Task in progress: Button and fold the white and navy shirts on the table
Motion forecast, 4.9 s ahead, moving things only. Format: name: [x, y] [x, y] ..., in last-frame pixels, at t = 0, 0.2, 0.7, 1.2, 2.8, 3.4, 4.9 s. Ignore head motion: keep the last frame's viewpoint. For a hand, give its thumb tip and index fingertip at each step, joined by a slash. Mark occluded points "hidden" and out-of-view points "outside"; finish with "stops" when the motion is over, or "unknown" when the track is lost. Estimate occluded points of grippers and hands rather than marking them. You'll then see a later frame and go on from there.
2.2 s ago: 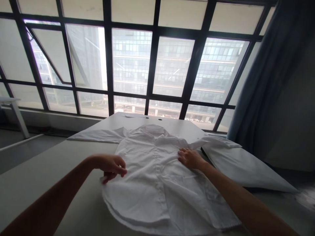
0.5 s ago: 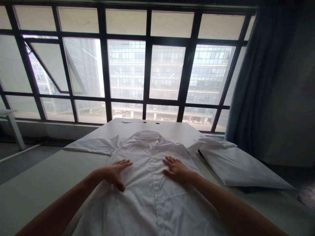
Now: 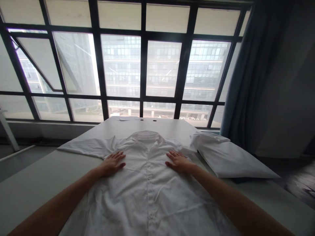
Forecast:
left hand: [127, 163]/[126, 155] [125, 170]/[125, 160] unknown
right hand: [165, 162]/[166, 153] [168, 166]/[169, 157] [171, 152]/[172, 148] [166, 142]/[168, 141] [168, 133]/[167, 127] [167, 131]/[165, 129] [155, 142]/[154, 141]

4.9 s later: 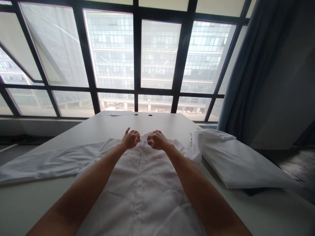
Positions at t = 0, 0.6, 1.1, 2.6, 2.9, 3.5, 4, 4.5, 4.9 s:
white button-up shirt: [139, 180] [138, 182] [139, 184] [138, 183] [137, 188] [139, 190] [139, 188] stops
left hand: [139, 139]/[140, 140] [139, 140]/[139, 144] [141, 141]/[141, 144] [144, 145]/[144, 143] [142, 145]/[144, 144] [143, 144]/[143, 144] [143, 144]/[144, 144] [143, 144]/[144, 145] [144, 146]/[145, 147]
right hand: [149, 143]/[147, 141] [143, 145]/[141, 144] [142, 144]/[142, 143] [144, 146]/[142, 145] [145, 146]/[142, 145] [145, 145]/[143, 145] [145, 146]/[144, 146] [145, 146]/[144, 147] [147, 146]/[145, 145]

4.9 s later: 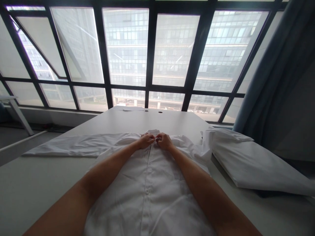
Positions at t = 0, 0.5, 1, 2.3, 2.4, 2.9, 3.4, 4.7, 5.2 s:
white button-up shirt: [148, 176] [148, 174] [148, 170] [149, 162] [149, 163] [146, 171] [154, 172] [153, 175] [153, 175]
left hand: [154, 140]/[155, 141] [154, 138]/[153, 138] [147, 131]/[148, 132] [144, 124]/[148, 116] [142, 126]/[145, 118] [145, 144]/[147, 145] [151, 146]/[150, 148] [156, 145]/[151, 149] [158, 143]/[150, 149]
right hand: [157, 140]/[155, 139] [161, 139]/[160, 138] [166, 133]/[167, 130] [168, 128]/[166, 123] [165, 132]/[163, 123] [144, 148]/[151, 149] [150, 148]/[154, 148] [157, 146]/[155, 146] [153, 148]/[153, 148]

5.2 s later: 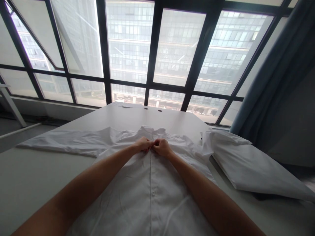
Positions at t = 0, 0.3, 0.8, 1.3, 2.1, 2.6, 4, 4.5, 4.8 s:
white button-up shirt: [151, 174] [151, 173] [151, 173] [151, 173] [152, 167] [152, 164] [150, 159] [150, 160] [151, 163]
left hand: [158, 141]/[150, 147] [159, 142]/[150, 148] [156, 145]/[151, 148] [153, 144]/[153, 147] [128, 134]/[127, 131] [133, 132]/[132, 125] unknown
right hand: [153, 146]/[153, 146] [155, 146]/[152, 145] [153, 145]/[154, 148] [155, 144]/[156, 148] [164, 141]/[169, 136] [165, 133]/[168, 130] [163, 135]/[165, 135] [163, 130]/[161, 131] [152, 137]/[157, 132]

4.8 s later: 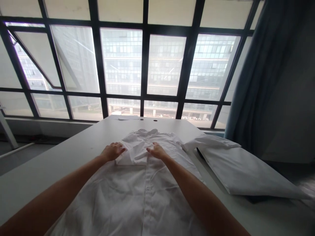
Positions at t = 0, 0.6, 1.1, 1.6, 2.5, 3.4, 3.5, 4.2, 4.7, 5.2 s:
white button-up shirt: [148, 176] [146, 176] [149, 171] [153, 167] [150, 175] [152, 172] [152, 171] [149, 173] [150, 170] [145, 180]
left hand: [125, 149]/[124, 148] [124, 149]/[121, 149] [132, 142]/[138, 140] [132, 132]/[133, 135] [130, 144]/[129, 140] [136, 139]/[132, 135] [136, 143]/[132, 138] [132, 147]/[129, 142] [132, 147]/[129, 142] [119, 138]/[127, 142]
right hand: [147, 149]/[152, 143] [161, 136]/[162, 139] [165, 187]/[166, 179] [178, 190]/[173, 180] [189, 194]/[180, 190] unknown

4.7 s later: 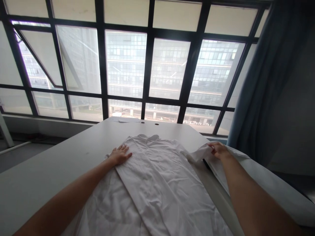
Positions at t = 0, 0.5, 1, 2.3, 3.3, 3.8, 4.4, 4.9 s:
white button-up shirt: [150, 180] [146, 196] [139, 200] [145, 199] [145, 194] [145, 201] [148, 191] [150, 189]
left hand: [131, 153]/[129, 147] [119, 143]/[127, 148] [113, 189]/[120, 172] outside/[143, 198] [135, 190]/[139, 173] [159, 181]/[147, 176] [168, 153]/[166, 149] [164, 149]/[164, 149]

